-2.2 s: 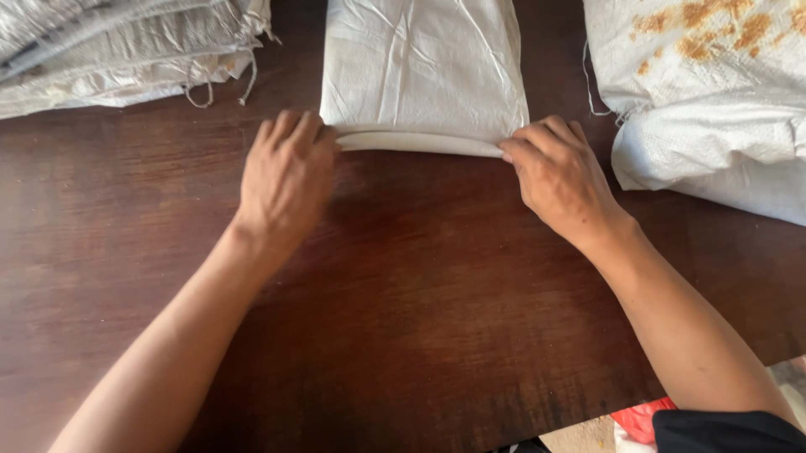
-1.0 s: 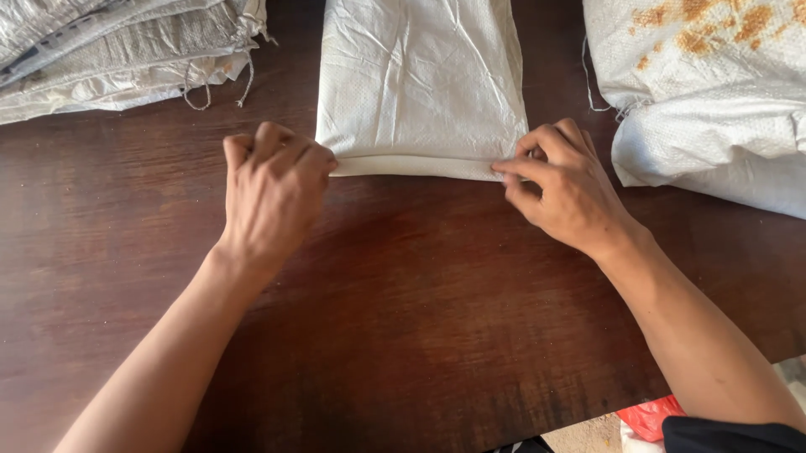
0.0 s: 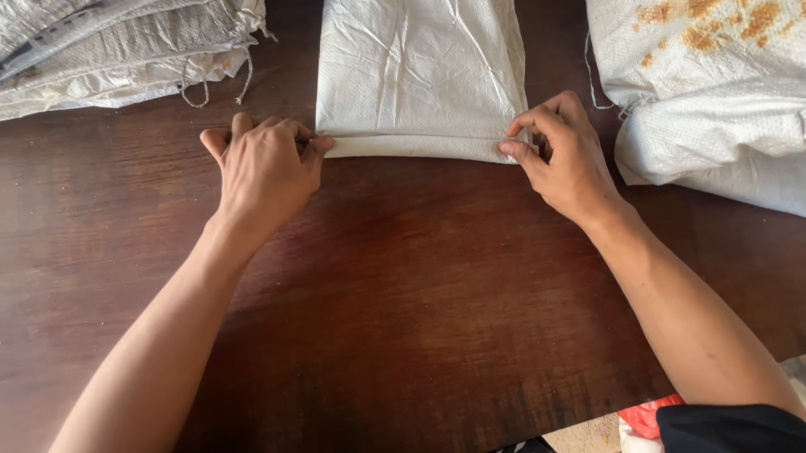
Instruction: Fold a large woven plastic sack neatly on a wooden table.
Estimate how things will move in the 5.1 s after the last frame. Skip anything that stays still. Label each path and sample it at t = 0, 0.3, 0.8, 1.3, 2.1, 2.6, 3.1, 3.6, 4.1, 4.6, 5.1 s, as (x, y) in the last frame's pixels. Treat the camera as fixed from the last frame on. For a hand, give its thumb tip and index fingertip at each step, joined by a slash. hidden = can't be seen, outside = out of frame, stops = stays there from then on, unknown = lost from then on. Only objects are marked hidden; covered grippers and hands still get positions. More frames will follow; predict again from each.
left hand: (328, 143)/(305, 164) (323, 144)/(301, 155) (318, 162)/(320, 140) (316, 145)/(318, 138) (306, 159)/(306, 169) (343, 186)/(352, 156) (386, 190)/(379, 151) (402, 189)/(393, 152) (452, 190)/(435, 145) (405, 190)/(380, 154) (407, 190)/(376, 157)
right hand: (500, 147)/(513, 140) (502, 150)/(506, 142) (503, 164)/(500, 148) (504, 156)/(501, 145) (509, 169)/(509, 161) (492, 189)/(499, 165) (491, 188)/(497, 166) (495, 188)/(498, 168) (500, 186)/(501, 165) (447, 194)/(464, 160) (447, 189)/(479, 170)

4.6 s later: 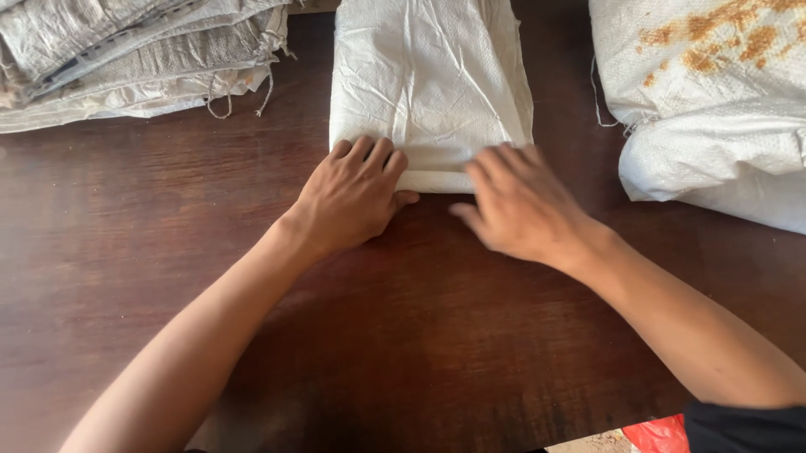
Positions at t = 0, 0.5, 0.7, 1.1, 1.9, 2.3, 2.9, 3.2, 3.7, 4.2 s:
left hand: (416, 199)/(394, 164) (418, 199)/(390, 167) (415, 197)/(391, 166) (387, 181)/(386, 173) (372, 200)/(372, 172) (360, 161)/(351, 156) (356, 164)/(340, 156) (354, 186)/(341, 154) (347, 161)/(337, 164) (346, 154)/(331, 148)
right hand: (457, 205)/(475, 173) (457, 200)/(489, 183) (473, 199)/(506, 184) (502, 190)/(507, 185) (497, 210)/(496, 185) (501, 175)/(500, 163) (501, 172)/(505, 163) (506, 194)/(500, 172) (516, 172)/(500, 162) (509, 171)/(507, 163)

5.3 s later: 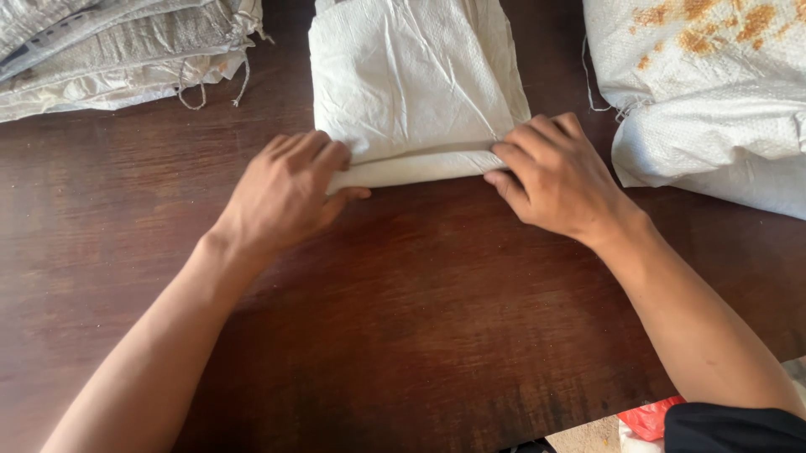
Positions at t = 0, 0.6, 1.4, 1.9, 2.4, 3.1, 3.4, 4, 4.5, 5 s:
white woven plastic sack: (417, 91) (427, 104) (445, 120) (441, 125) (432, 136) (428, 137) (422, 133) (411, 162) (418, 162) (426, 166)
left hand: (363, 193)/(347, 152) (391, 223)/(368, 185) (334, 82)/(336, 77) (360, 79)/(335, 61) (352, 84)/(337, 87) (345, 41)/(335, 51) (354, 40)/(335, 38) (288, 95)/(290, 108) (306, 88)/(295, 101) (333, 133)/(324, 121)
right hand: (488, 174)/(498, 154) (478, 196)/(478, 166) (460, 217)/(446, 193) (467, 220)/(449, 201) (471, 229)/(445, 209) (464, 239)/(449, 217) (467, 237)/(449, 215) (481, 256)/(460, 241) stops

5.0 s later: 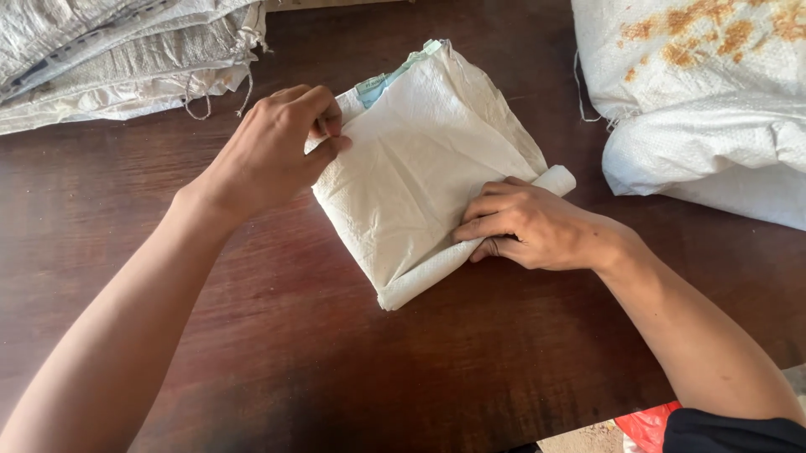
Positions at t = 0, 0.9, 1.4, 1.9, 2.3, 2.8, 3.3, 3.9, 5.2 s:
white woven plastic sack: (426, 172) (428, 170) (424, 171) (424, 175) (427, 167) (436, 175) (436, 162) (407, 148) (410, 146)
left hand: (337, 142)/(329, 130) (345, 130)/(329, 106) (360, 114)/(341, 104) (339, 89)/(338, 96) (331, 74)/(331, 68) (385, 126)/(371, 95) (406, 293)/(398, 248) (339, 234)/(336, 229) (340, 238)/(332, 222)
right hand: (477, 262)/(458, 242) (477, 261)/(459, 240) (475, 262)/(458, 242) (474, 263)/(457, 245) (471, 262)/(456, 244) (472, 259)/(454, 243) (459, 260)/(449, 240) (464, 238)/(445, 209) (474, 246)/(467, 210)

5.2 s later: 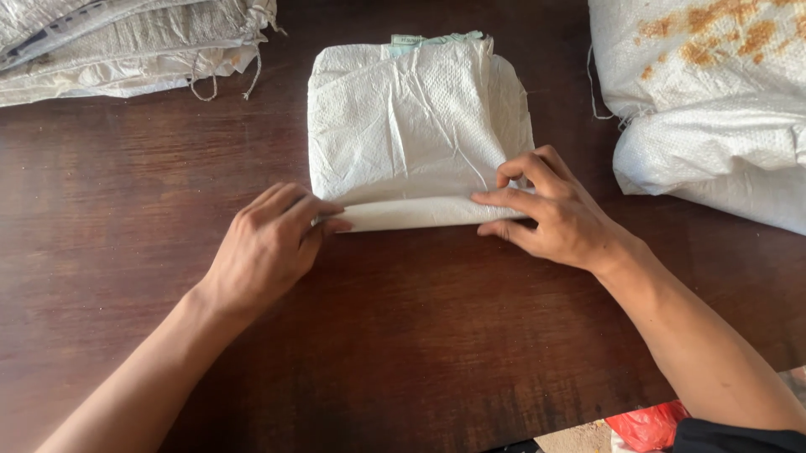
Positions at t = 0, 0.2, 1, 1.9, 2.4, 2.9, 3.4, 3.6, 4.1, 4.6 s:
left hand: (343, 229)/(335, 212) (340, 202)/(335, 199) (330, 217)/(328, 193) (322, 185)/(320, 170) (328, 185)/(315, 172) (316, 169)/(303, 170) (327, 194)/(314, 155) (325, 192)/(314, 152) (306, 171)/(304, 167) (327, 198)/(312, 151)
right hand: (480, 242)/(474, 205) (483, 215)/(481, 193) (486, 195)/(486, 184) (490, 214)/(493, 176) (492, 189)/(494, 167) (486, 217)/(490, 170) (490, 190)/(493, 163) (489, 189)/(489, 151) (484, 201)/(482, 155) (486, 186)/(483, 155)

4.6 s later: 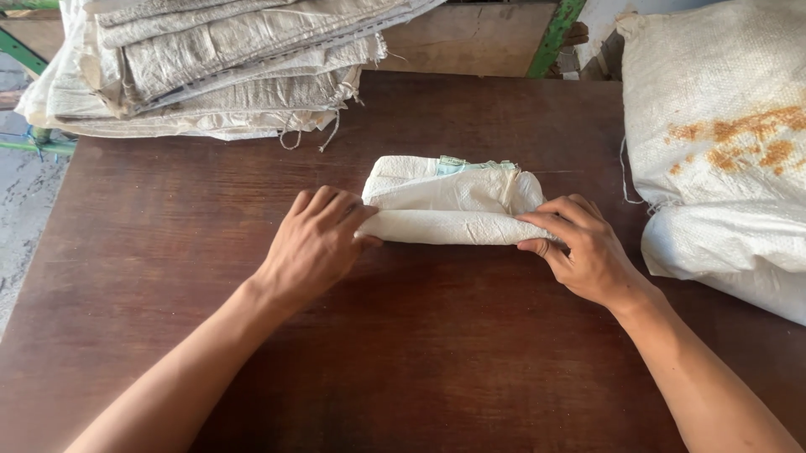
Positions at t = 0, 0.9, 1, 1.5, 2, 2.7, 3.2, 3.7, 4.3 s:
white woven plastic sack: (453, 205) (448, 227) (449, 230) (445, 231) (439, 232) (441, 255) (436, 249) (431, 240) (455, 247)
left hand: (378, 244)/(371, 204) (404, 259)/(384, 218) (399, 265)/(381, 223) (406, 270)/(393, 219) (404, 268)/(389, 221) (411, 284)/(395, 227) (416, 284)/(393, 220) (419, 269)/(386, 220) (431, 269)/(431, 215)
right hand: (519, 250)/(518, 222) (517, 254)/(519, 232) (517, 255)/(519, 231) (497, 265)/(505, 229) (480, 273)/(485, 218) (477, 271)/(478, 245) (475, 271)/(466, 228) (459, 268)/(455, 206) (486, 269)/(467, 225)

